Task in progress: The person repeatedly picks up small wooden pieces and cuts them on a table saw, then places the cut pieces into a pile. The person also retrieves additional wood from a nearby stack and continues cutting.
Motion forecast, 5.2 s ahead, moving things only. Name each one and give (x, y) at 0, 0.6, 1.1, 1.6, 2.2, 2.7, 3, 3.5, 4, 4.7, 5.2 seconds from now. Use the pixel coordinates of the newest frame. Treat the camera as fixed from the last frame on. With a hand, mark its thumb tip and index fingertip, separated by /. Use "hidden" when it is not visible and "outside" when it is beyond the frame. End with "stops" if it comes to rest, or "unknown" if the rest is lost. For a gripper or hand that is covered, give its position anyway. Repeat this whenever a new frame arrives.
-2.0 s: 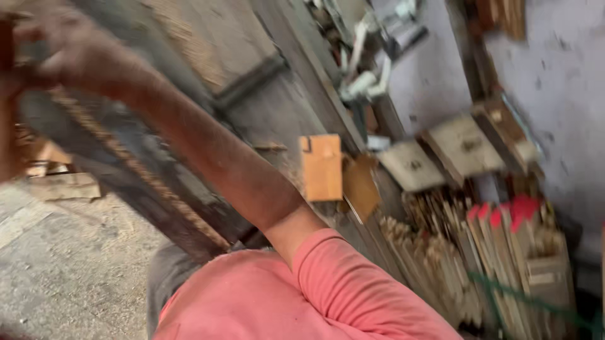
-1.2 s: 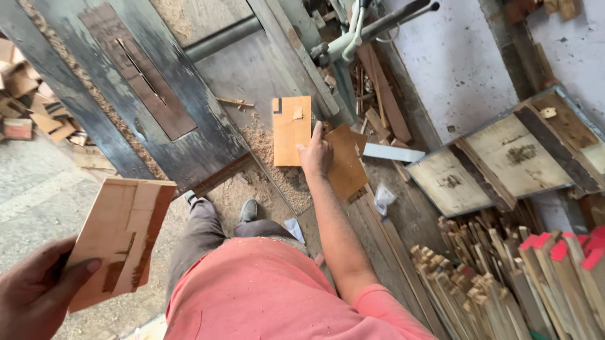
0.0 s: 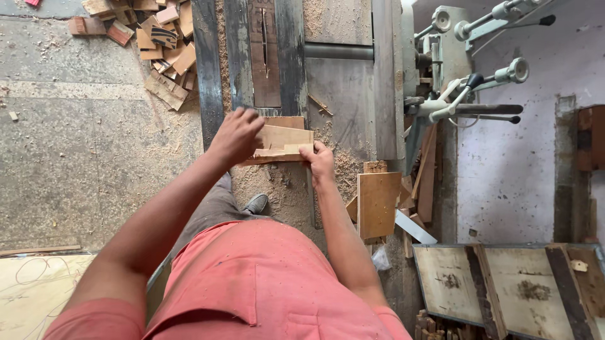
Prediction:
pale plywood piece with torn layers: (276, 144) (268, 128) (267, 104) (265, 87) (264, 66) (263, 48) (262, 36) outside hidden hidden hidden
orange rectangular board: (279, 125) (271, 131) (270, 106) (268, 84) (266, 60) (263, 42) (263, 27) outside hidden hidden hidden
orange plywood board with jagged edge: (379, 204) (379, 204) (379, 204) (379, 204) (379, 204) (379, 204) (379, 204) (379, 204) (379, 204) (365, 202) (349, 203)
thick rough wooden strip: (375, 167) (375, 167) (375, 167) (375, 167) (375, 167) (375, 167) (375, 167) (375, 167) (375, 167) (361, 168) (336, 163)
left hand: (257, 141)/(260, 124) (241, 143)/(251, 130) (241, 131)/(246, 107) (241, 112)/(245, 92) (241, 88)/(244, 68) (238, 67)/(243, 49) (237, 52)/(242, 34) outside (139, 115)/(129, 97) (165, 174)/(160, 152) (229, 184)/(234, 159)
right hand: (300, 147)/(302, 139) (300, 145)/(297, 133) (296, 123)/(292, 108) (298, 107)/(292, 91) (297, 85)/(291, 70) (294, 69)/(289, 50) (293, 56)/(289, 37) outside (410, 139)/(428, 130) (377, 227)/(381, 225) (369, 232)/(378, 228)

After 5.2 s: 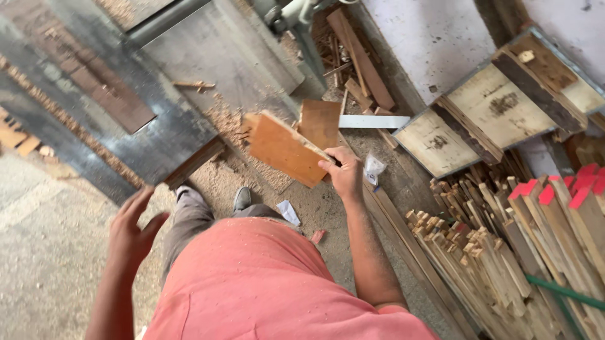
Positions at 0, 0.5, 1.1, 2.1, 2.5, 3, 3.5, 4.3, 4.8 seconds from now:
orange plywood board with jagged edge: (286, 150) (169, 207) (171, 193) (124, 153) (121, 130) (116, 119) (100, 107) (72, 82) (55, 67)
thick rough wooden strip: (251, 124) (175, 188) (183, 192) (146, 150) (135, 124) (131, 118) (112, 106) (91, 85) (78, 72)
left hand: (166, 215)/(151, 191) (140, 232)/(115, 197) (134, 219)/(119, 201) (139, 192)/(99, 167) (146, 164)/(126, 142) (136, 164)/(107, 131) (121, 150)/(92, 120) (89, 127)/(64, 96) (72, 111)/(49, 81)
right hand: (319, 163)/(324, 154) (222, 190)/(215, 185) (206, 153)/(205, 151) (205, 152)/(183, 138) (190, 133)/(174, 109) (180, 127)/(167, 102) (159, 113)/(146, 89) (139, 93)/(125, 69) (126, 78)/(113, 55)

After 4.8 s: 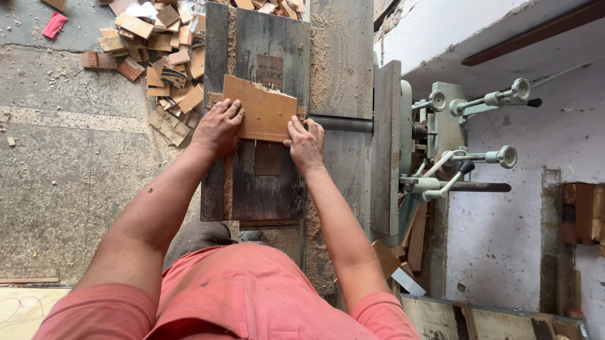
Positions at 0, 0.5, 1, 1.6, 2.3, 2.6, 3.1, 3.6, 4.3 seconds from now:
orange plywood board with jagged edge: (260, 110) (261, 87) (264, 49) (268, 59) (257, 35) (239, 2) outside (201, 122) (279, 192)
thick rough wooden strip: (257, 108) (259, 84) (261, 47) (265, 59) (264, 25) outside (134, 45) (204, 99) (250, 190)
left hand: (234, 130)/(242, 106) (237, 110)/(243, 84) (246, 74)/(248, 48) (248, 54)/(229, 21) (227, 41)/(225, 16) (225, 13)/(216, 14) (126, 11)/(133, 13) (181, 121)/(175, 107) (252, 226)/(257, 193)
right hand: (284, 138)/(290, 121) (286, 117)/(291, 98) (290, 82)/(295, 61) (291, 66)/(314, 57) (285, 41)/(304, 26) (274, 6)/(297, 0) outside (231, 132)/(242, 89) (292, 200)/(307, 189)

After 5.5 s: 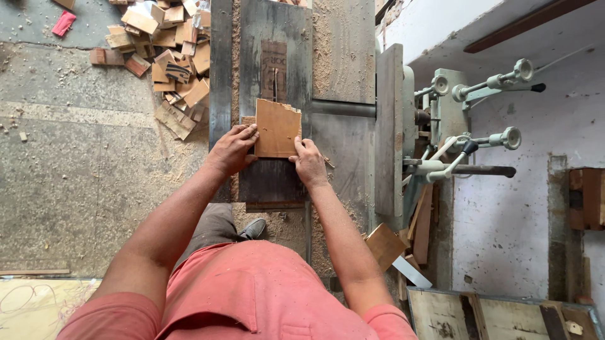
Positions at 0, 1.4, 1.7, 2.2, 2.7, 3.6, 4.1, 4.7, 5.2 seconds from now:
orange plywood board with jagged edge: (278, 129) (279, 83) (278, 57) (280, 46) (276, 37) outside hidden hidden hidden
thick rough wooden strip: (250, 124) (251, 75) (249, 48) (249, 35) outside outside hidden hidden hidden
thin orange-brown panel: (384, 246) (384, 246) (384, 246) hidden hidden hidden hidden (375, 256) (297, 238)
left hand: (254, 160)/(257, 132) (255, 112)/(259, 84) (257, 86)/(261, 58) (271, 47)/(247, 31) (268, 42)/(255, 23) outside unknown
right hand: (290, 157)/(297, 137) (292, 110)/(296, 90) (292, 84)/(296, 62) (284, 41)/(295, 35) (285, 36)/(296, 15) outside (416, 112)/(430, 98) (365, 267)/(368, 265) (309, 232)/(310, 222)

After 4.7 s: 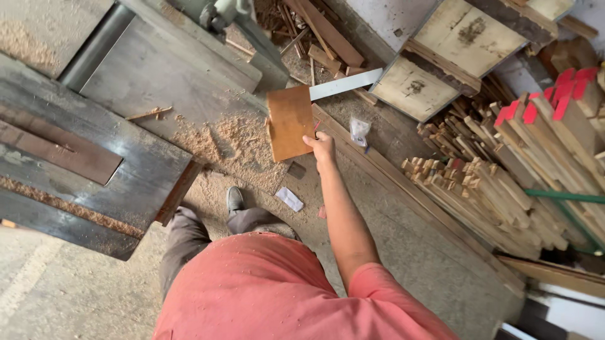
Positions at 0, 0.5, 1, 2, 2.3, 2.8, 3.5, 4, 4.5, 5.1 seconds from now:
thin orange-brown panel: (291, 123) (213, 196) (149, 201) (76, 159) (42, 145) outside (94, 203) (113, 169) (84, 157) (34, 130)
left hand: (54, 301)/(39, 299) (151, 283)/(150, 279) (174, 245)/(143, 231) (101, 194)/(62, 175) (72, 182)/(29, 160) (12, 164)/outside (135, 225)/(118, 207) (141, 202)/(115, 185) (117, 187)/(97, 174) (73, 163)/(53, 149)
right hand: (302, 134)/(305, 129) (228, 172)/(219, 164) (182, 165)/(158, 141) (140, 143)/(107, 126) (111, 128)/(75, 111) (53, 91)/(3, 72) (127, 139)/(110, 129) (171, 167)/(150, 152) (147, 152)/(124, 139) (99, 127)/(71, 111)

